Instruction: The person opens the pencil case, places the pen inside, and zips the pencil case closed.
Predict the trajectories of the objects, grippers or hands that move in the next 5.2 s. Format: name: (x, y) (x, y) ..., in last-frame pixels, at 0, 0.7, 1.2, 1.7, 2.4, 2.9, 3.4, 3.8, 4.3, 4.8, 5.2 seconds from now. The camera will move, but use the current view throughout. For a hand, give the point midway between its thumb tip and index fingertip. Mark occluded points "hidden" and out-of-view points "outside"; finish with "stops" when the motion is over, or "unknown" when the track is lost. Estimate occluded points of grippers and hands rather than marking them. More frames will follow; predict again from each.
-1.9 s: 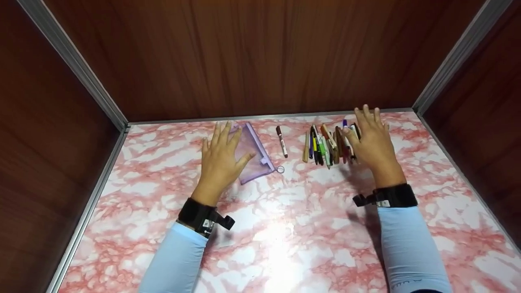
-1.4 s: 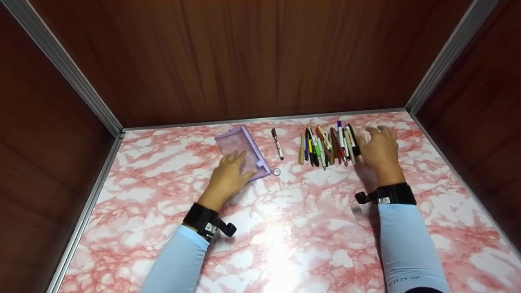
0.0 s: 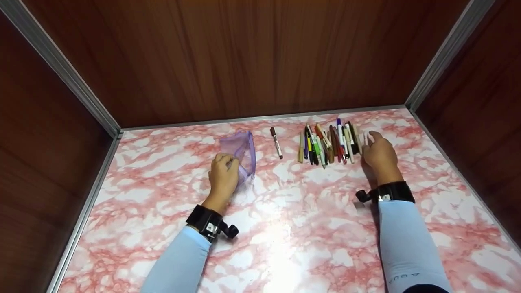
pale pink pen: (366, 140) (346, 130) (276, 140) (243, 152) hidden hidden hidden hidden hidden hidden hidden
left hand: (242, 156) (233, 156) stops
right hand: (372, 135) (350, 121) (281, 131) (246, 144) (260, 135) (336, 120) (357, 133) (358, 136) (362, 138) (364, 139) (367, 135)

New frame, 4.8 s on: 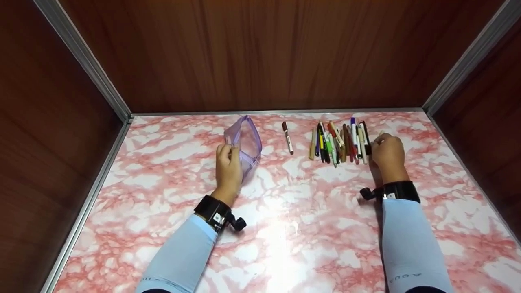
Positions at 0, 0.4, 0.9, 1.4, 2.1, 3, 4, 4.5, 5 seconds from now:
cream pen: (379, 135) (381, 137) (389, 134) (366, 116) (286, 125) (252, 143) hidden hidden hidden
right hand: (378, 140) (382, 137) (389, 133) (368, 114) (290, 119) (260, 142) (350, 120) (367, 131) (368, 137)

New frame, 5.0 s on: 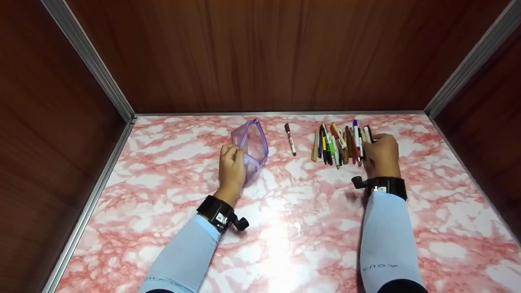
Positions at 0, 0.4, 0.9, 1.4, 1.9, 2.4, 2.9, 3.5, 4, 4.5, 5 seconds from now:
slim black pen: (370, 134) (371, 136) (374, 136) (375, 133) (352, 125) (304, 129) (273, 140) (251, 148) stops
right hand: (371, 139) (371, 140) (378, 136) (380, 125) (360, 114) (311, 118) (276, 134) (264, 147) (285, 136) (335, 119) (363, 126)

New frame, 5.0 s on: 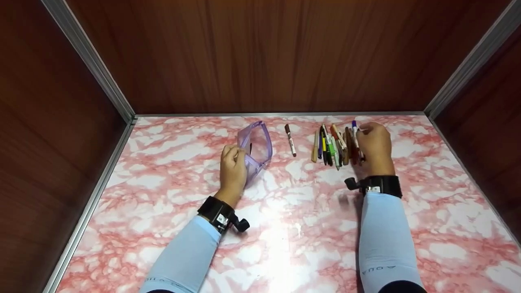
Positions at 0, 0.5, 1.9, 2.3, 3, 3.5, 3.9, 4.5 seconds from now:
white marker with black cap: (376, 141) (374, 136) (377, 139) (376, 132) (330, 128) (284, 139) (267, 148) (253, 150)
right hand: (362, 127) (377, 130) (380, 141) (384, 124) (342, 116) (296, 126) (276, 138) (271, 148)

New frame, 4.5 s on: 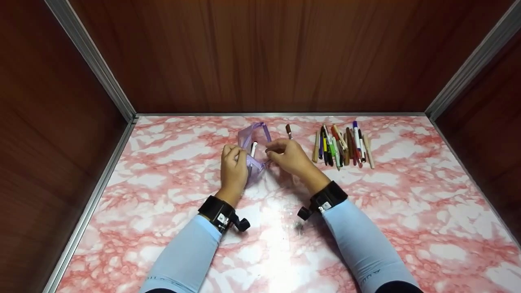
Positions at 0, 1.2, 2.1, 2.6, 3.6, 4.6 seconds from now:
slim cream pen: (369, 151) hidden (366, 143) (365, 144) (364, 139) (294, 133)
right hand: (272, 148) (359, 131) (370, 140) (367, 145) (368, 126) (302, 126)

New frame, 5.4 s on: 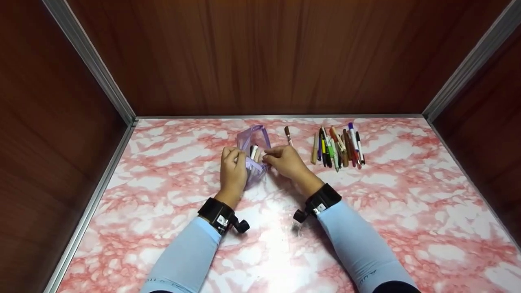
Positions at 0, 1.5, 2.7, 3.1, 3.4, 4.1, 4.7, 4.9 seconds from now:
thin white pen with black cap: (360, 148) hidden (357, 141) (357, 141) (357, 141) (344, 132) (312, 135) (303, 136)
right hand: (269, 152) (359, 133) (361, 146) (360, 151) (361, 148) (353, 121) (322, 120) (313, 122)

